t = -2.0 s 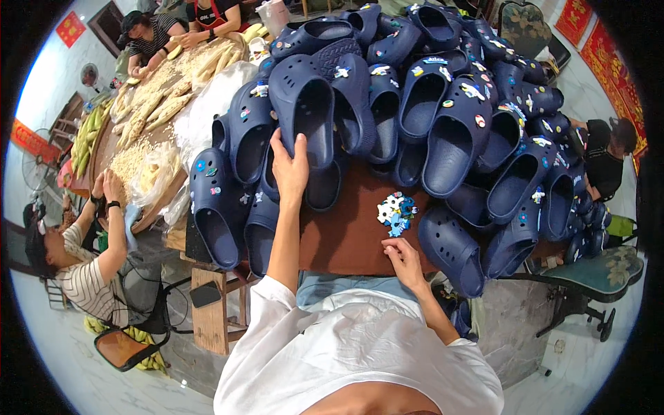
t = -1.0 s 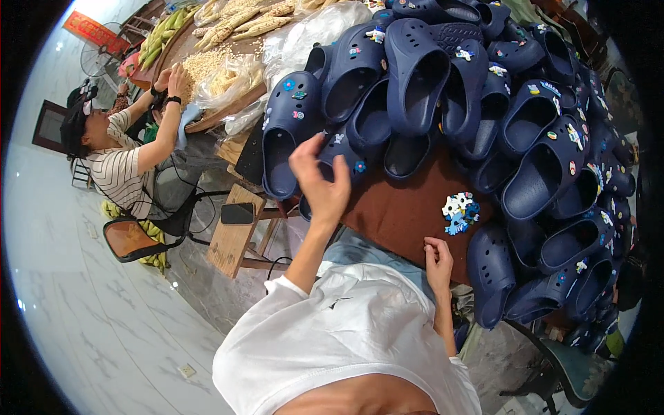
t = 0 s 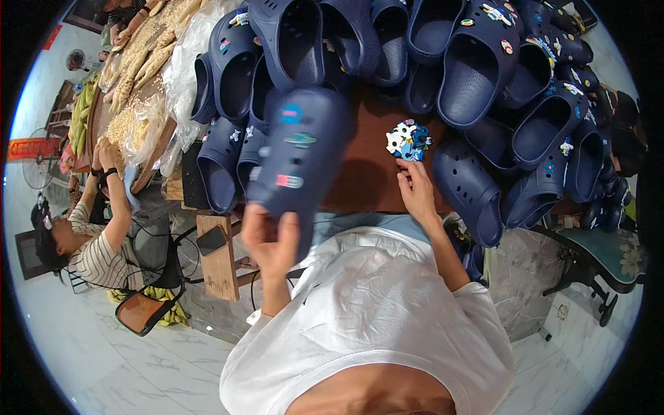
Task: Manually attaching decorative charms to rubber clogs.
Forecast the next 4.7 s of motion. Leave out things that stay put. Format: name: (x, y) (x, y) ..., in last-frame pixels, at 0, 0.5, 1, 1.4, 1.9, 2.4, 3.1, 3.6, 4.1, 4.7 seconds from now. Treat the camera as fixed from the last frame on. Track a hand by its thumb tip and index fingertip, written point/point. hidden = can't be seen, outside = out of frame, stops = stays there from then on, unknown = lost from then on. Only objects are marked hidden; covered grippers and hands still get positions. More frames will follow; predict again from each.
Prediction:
navy rubber clog with removable charms: (296, 166) (351, 185) (365, 180) stops
round blue charm: (290, 114) (359, 144) (364, 138) hidden hidden hidden hidden hidden hidden hidden
teal planet charm: (300, 140) (370, 159) (378, 150) hidden hidden hidden hidden hidden hidden hidden
pink and blue charm: (289, 182) (370, 181) (384, 171) (385, 176) (385, 176) hidden hidden hidden hidden hidden
left hand: (290, 210)/(280, 204) (368, 204)/(361, 199) (373, 180)/(370, 174) (369, 154)/(376, 139) (370, 154)/(374, 145) (371, 152)/(376, 143) (397, 141)/(399, 133) (397, 146)/(402, 136) (358, 173)/(339, 164) (356, 175)/(342, 168)
right hand: (402, 174)/(399, 162) (409, 170)/(406, 160) (388, 158)/(385, 144) (380, 163)/(379, 151) (375, 155)/(382, 149) (376, 153)/(384, 150) (400, 145)/(406, 142) (385, 167)/(394, 165) (384, 164)/(391, 167) (409, 156)/(411, 161)

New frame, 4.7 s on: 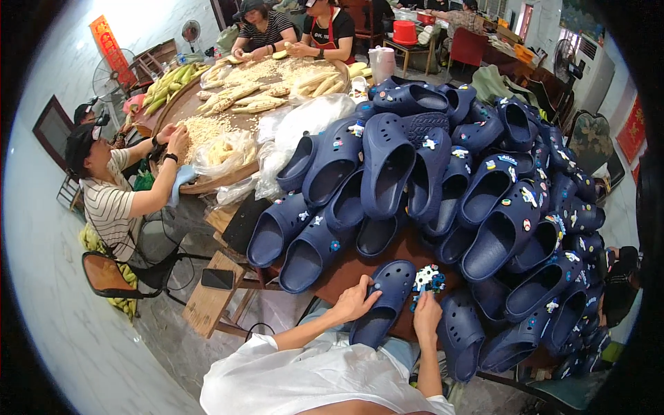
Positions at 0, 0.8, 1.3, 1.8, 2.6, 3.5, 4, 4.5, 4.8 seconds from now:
left hand: (379, 292)/(370, 282) (376, 293)/(371, 283) (374, 297)/(368, 294) (374, 300)/(370, 298) (372, 299)/(368, 291) (380, 278)/(383, 275) (380, 296)/(381, 281) (369, 306)/(386, 285) (363, 300)/(379, 282)
right hand: (424, 293)/(423, 298) (386, 289)/(391, 281) (374, 290)/(374, 285) (374, 290)/(377, 284) (374, 287)/(378, 284) (391, 292)/(396, 282) (431, 292)/(436, 287) (416, 297)/(427, 282) (414, 302)/(418, 285)

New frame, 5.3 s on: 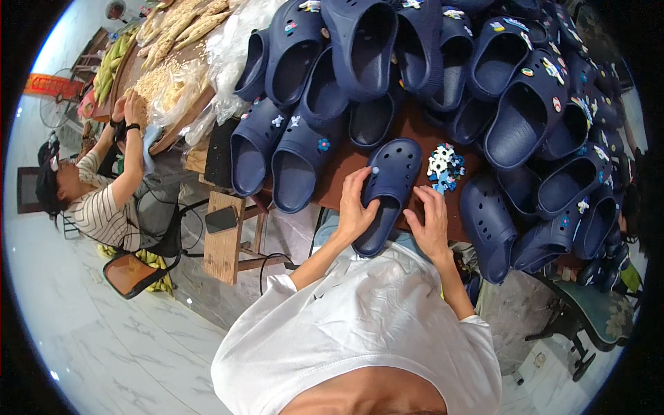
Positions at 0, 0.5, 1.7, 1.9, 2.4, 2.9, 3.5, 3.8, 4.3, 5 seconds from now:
plain navy rubber clog: (361, 44) (361, 44) (361, 44) (360, 36) (376, 61) (451, 182) (417, 193) (410, 192) (399, 190) (398, 187)
navy rubber clog with removable charms: (386, 195) (387, 194) (384, 190) (385, 189) (383, 184) (381, 191) (278, 154) (263, 138) (262, 135) (269, 125)
left hand: (373, 200)/(369, 169) (372, 194)/(375, 165) (390, 220)/(392, 205) (398, 219)/(392, 200) (403, 192)/(403, 187) (392, 209)/(391, 205) (288, 165)/(287, 158) (255, 139)/(266, 146) (251, 144)/(263, 141) (260, 145)/(256, 133)
right hand: (407, 210)/(419, 189) (396, 203)/(404, 182) (396, 86)/(396, 84) (381, 66)/(387, 76) (402, 107)/(405, 115) (451, 235)/(452, 220) (421, 235)/(423, 239) (417, 236)/(421, 239) (404, 234)/(417, 221) (389, 234)/(411, 216)

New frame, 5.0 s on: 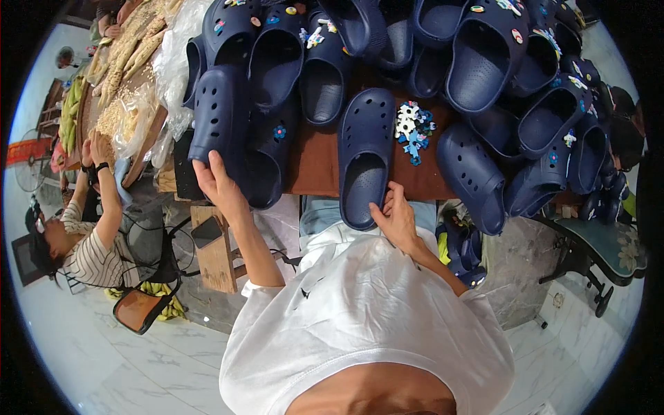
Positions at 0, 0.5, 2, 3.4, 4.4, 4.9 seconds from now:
navy rubber clog with removable charms: (219, 129) (218, 134) (301, 29) (286, 21) (292, 36) (292, 36)
left hand: (214, 151)/(209, 140) (234, 148)/(218, 141) (347, 33)/(326, 27) (334, 26)/(321, 14) (362, 187)/(363, 170) (371, 161)/(372, 152)
right hand: (371, 207)/(389, 184) (371, 206)/(390, 182) (370, 206)/(389, 182) (370, 207)/(388, 183) (409, 151)/(413, 135) (403, 145)/(408, 130)

